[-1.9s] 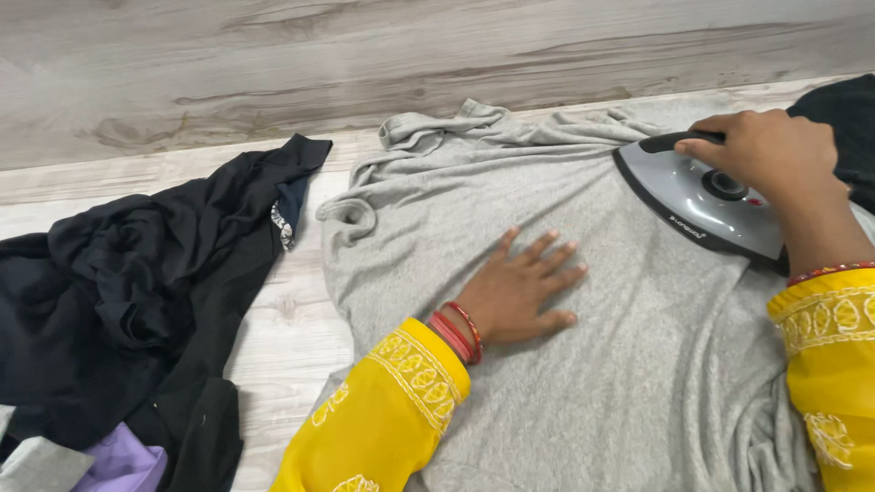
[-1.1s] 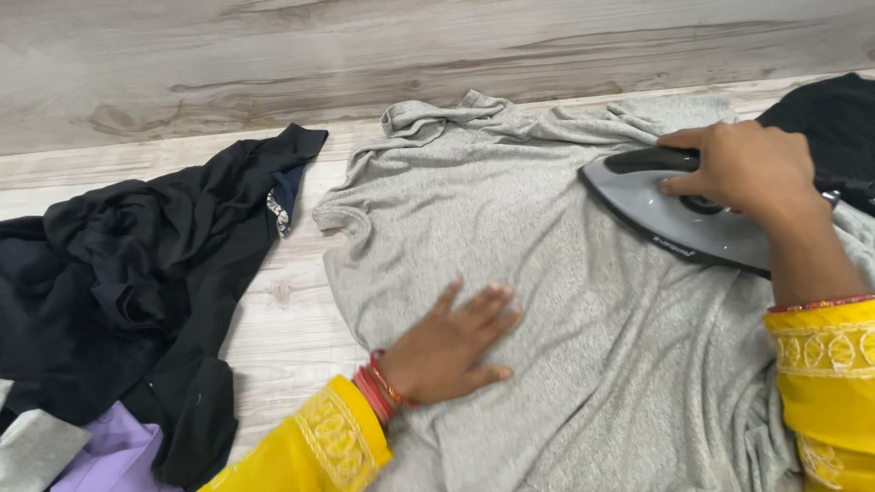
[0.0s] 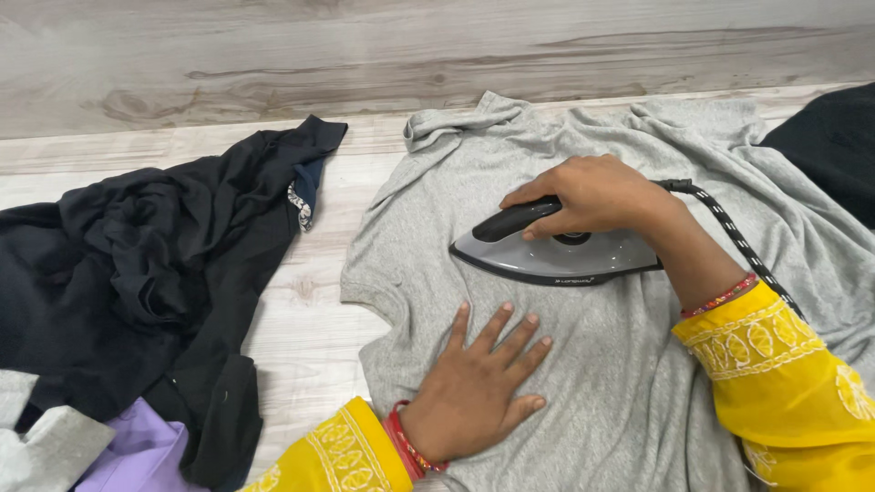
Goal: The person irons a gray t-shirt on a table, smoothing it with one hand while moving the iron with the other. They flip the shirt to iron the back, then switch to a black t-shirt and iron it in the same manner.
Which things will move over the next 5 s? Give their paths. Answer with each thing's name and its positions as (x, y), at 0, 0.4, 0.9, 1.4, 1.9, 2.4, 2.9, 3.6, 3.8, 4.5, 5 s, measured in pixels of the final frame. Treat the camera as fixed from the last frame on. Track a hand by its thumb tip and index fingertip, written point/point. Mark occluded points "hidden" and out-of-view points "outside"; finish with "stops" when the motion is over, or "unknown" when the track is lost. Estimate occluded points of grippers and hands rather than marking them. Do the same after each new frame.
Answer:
gray and black iron: (558, 246) (511, 202) (499, 204) (454, 223) (490, 247) (588, 213) (581, 195) (664, 207) (665, 192) (607, 228) (623, 198)
gray Mickey Mouse t-shirt: (602, 314) (574, 304) (564, 298) (546, 298) (577, 307) (596, 304) (585, 296) (557, 308) (561, 305) (561, 309) (578, 309)
left hand: (540, 406)/(542, 344) (551, 421)/(553, 352) (392, 262)/(371, 225) (353, 246)/(344, 212) (342, 252)/(350, 216) (377, 227)/(371, 217) (489, 228)/(469, 191) (389, 251)/(375, 209) (390, 238)/(378, 201) outside/(678, 444) (575, 330)/(583, 272)
right hand: (531, 241)/(509, 207) (471, 172)/(477, 140) (461, 177)/(466, 151) (416, 213)/(407, 177) (456, 243)/(443, 208) (552, 193)/(550, 158) (544, 158)/(561, 133) (620, 174)/(637, 138) (624, 156)/(641, 126) (575, 216)/(563, 176) (585, 185)/(586, 147)

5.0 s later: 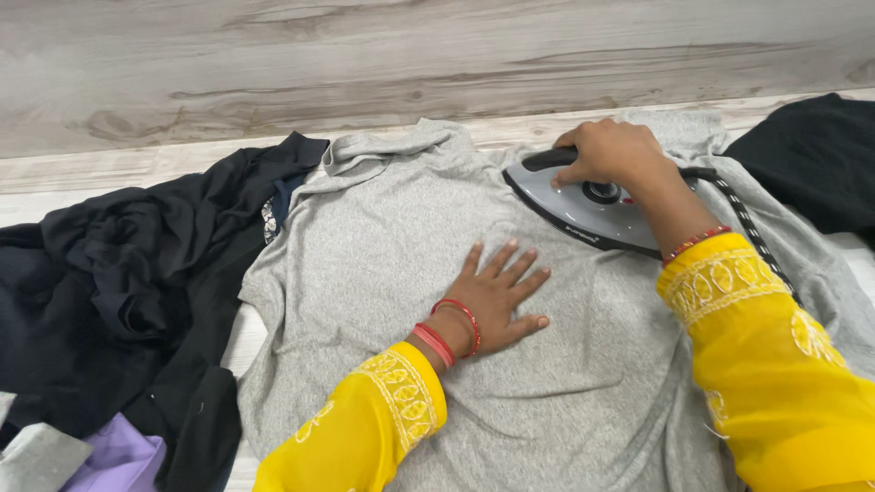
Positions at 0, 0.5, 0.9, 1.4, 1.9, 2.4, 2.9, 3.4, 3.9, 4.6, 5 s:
gray and black iron: (595, 202) (653, 225) (660, 218) (652, 219) (643, 219) (560, 215) (513, 250) (455, 246) (360, 247) (607, 210) (605, 231)
gray Mickey Mouse t-shirt: (554, 307) (572, 317) (561, 322) (554, 313) (535, 304) (522, 307) (526, 317) (516, 311) (502, 274) (515, 307) (523, 303)
left hand: (551, 327)/(558, 272) (626, 414)/(628, 352) (508, 198)/(503, 178) (456, 195)/(454, 167) (366, 207)/(358, 174) (428, 233)/(422, 195) (367, 208)/(360, 185) (295, 213)/(285, 192) (274, 197)/(291, 188) (303, 208)/(299, 185) (401, 222)/(386, 188)
right hand: (559, 190)/(560, 154) (624, 214)/(616, 176) (623, 178)/(640, 156) (612, 177)/(635, 157) (614, 194)/(614, 151) (542, 179)/(540, 146) (493, 244)/(462, 200) (432, 240)/(404, 199) (319, 236)/(300, 202) (568, 181)/(573, 139) (575, 224)/(561, 187)

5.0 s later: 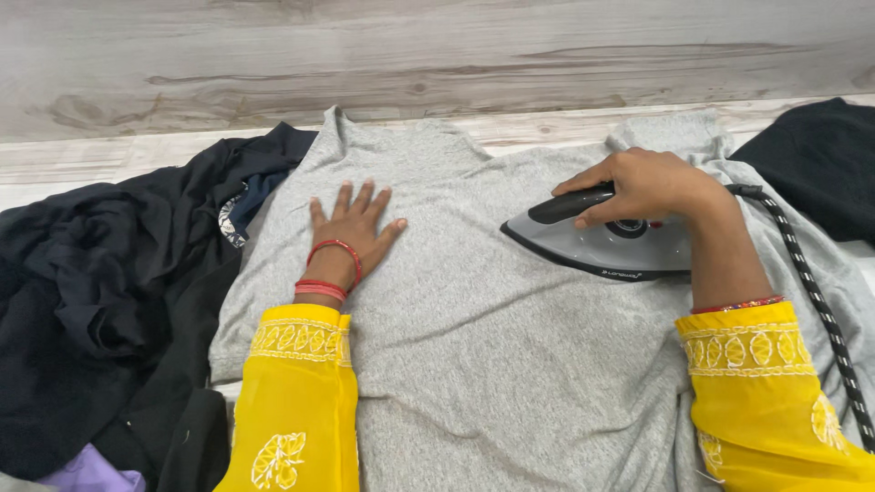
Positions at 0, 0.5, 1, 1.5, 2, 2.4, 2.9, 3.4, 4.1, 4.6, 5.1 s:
gray and black iron: (612, 236) (610, 235) (613, 238) (599, 232) (602, 232) (628, 239) (637, 230) (582, 223) (431, 228) (450, 206) (564, 174)
gray Mickey Mouse t-shirt: (526, 307) (533, 309) (545, 312) (517, 313) (525, 316) (528, 318) (555, 329) (554, 338) (540, 346) (542, 334) (542, 323)
left hand: (401, 225)/(386, 189) (358, 201)/(343, 205) (380, 209)/(383, 213) (405, 176)/(395, 177) (425, 209)/(412, 165) (361, 336)/(316, 309) (533, 247)/(518, 205) (477, 329)/(457, 292) (488, 347)/(479, 342) (454, 273)/(422, 229) (438, 257)/(414, 214)
right hand: (583, 230)/(567, 190) (567, 224)/(564, 189) (565, 226)/(563, 191) (553, 192)/(573, 168) (559, 211)/(562, 174) (600, 225)/(589, 188) (609, 216)/(593, 171) (548, 213)/(534, 160) (401, 209)/(391, 166) (421, 178)/(421, 141) (539, 150)/(543, 109)

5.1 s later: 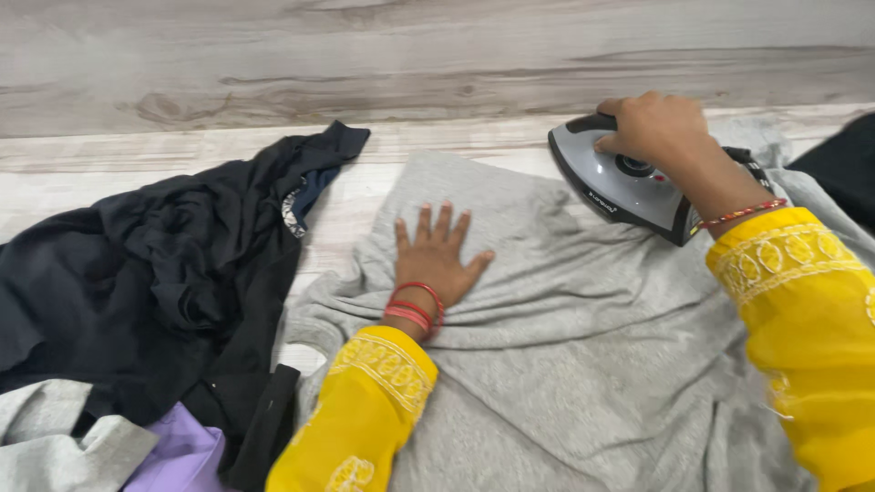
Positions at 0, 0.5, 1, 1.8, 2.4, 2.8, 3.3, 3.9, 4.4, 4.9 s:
gray and black iron: (626, 178) (730, 203) (598, 202) (720, 196) (647, 205) (772, 186) (775, 208) (744, 182) stops
gray Mickey Mouse t-shirt: (595, 328) (571, 326) (570, 312) (586, 324) (556, 321) (540, 318) (507, 301) (500, 306) (495, 295) (531, 287)
left hand: (491, 255)/(467, 211) (481, 209)/(465, 178) (519, 230)/(502, 195) (658, 249)/(636, 201) (574, 289)/(555, 230) (565, 287)/(547, 230) (481, 236)/(455, 195) (456, 223)/(422, 188) (449, 308)/(448, 263) (440, 283)/(438, 244)
right hand: (599, 152)/(605, 110) (690, 179)/(694, 126) (567, 168)/(562, 132) (696, 161)/(702, 123) (624, 172)/(621, 136) (760, 144)/(771, 110) (761, 172)/(786, 143) (648, 208)/(644, 182) (533, 297)/(516, 252) (449, 432)/(428, 379)

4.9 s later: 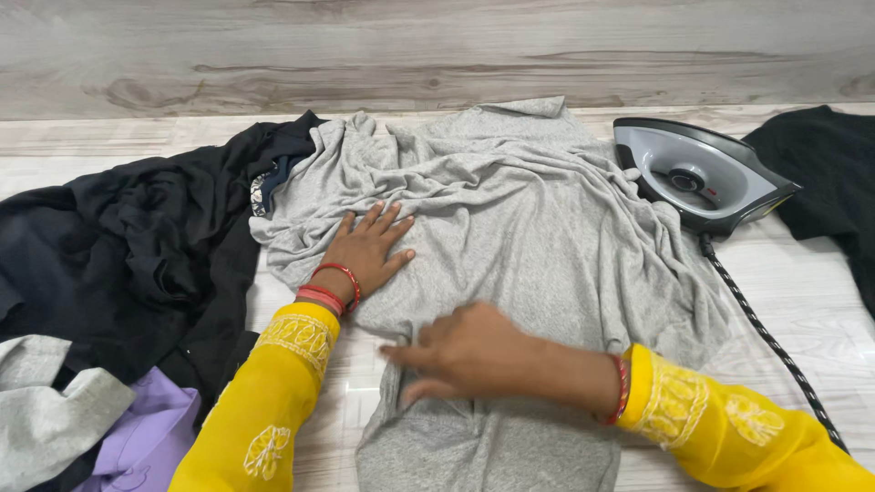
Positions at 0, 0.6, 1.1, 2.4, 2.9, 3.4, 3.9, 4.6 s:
gray Mickey Mouse t-shirt: (499, 260) (511, 244) (649, 141) outside outside outside outside outside
left hand: (411, 257)/(410, 218) (367, 252)/(376, 230) (374, 158)/(380, 140) outside outside outside outside outside
right hand: (414, 397)/(396, 349) (589, 275)/(593, 236) (829, 62)/(818, 72) outside outside outside outside outside

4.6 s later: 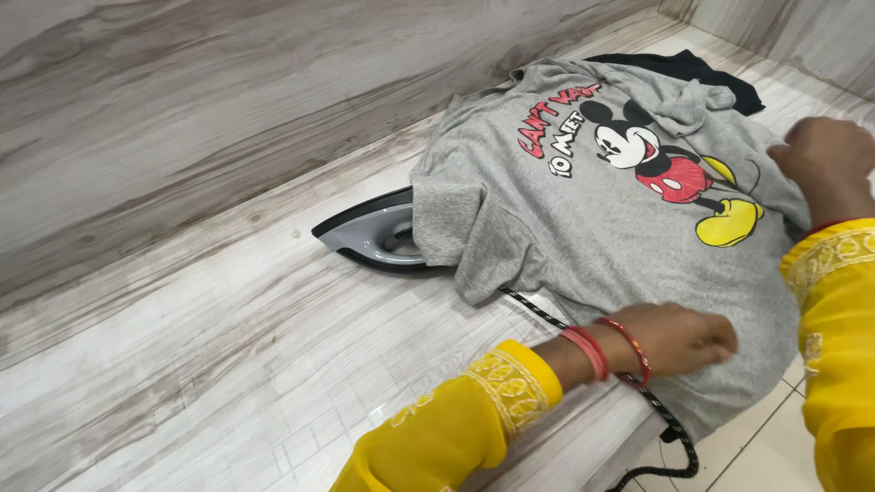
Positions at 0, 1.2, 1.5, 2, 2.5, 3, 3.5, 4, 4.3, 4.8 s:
gray Mickey Mouse t-shirt: (636, 212) (421, 229) stops
charcoal black garment: outside outside outside outside outside (139, 350) (273, 226) (249, 226) (272, 244) (276, 348)
navy garment with patterned trim: hidden outside (56, 374) (128, 360) (124, 364) (124, 364) outside outside stops
left hand: (727, 360)/(731, 351) outside (114, 340)/(111, 340) (45, 378)/outside outside (195, 320)/(187, 300) (111, 353)/(83, 342) (89, 314)/(5, 283) (277, 305)/(259, 264) (139, 316)/(151, 291)
right hand: (764, 142)/(786, 132) (131, 412)/(125, 381) (143, 394)/(138, 359) (183, 347)/(170, 335) (147, 342)/(145, 334) (303, 151)/(273, 150) (396, 123)/(331, 88) (253, 138)/(202, 127) (234, 183)/(232, 188) (211, 206)/(217, 203)

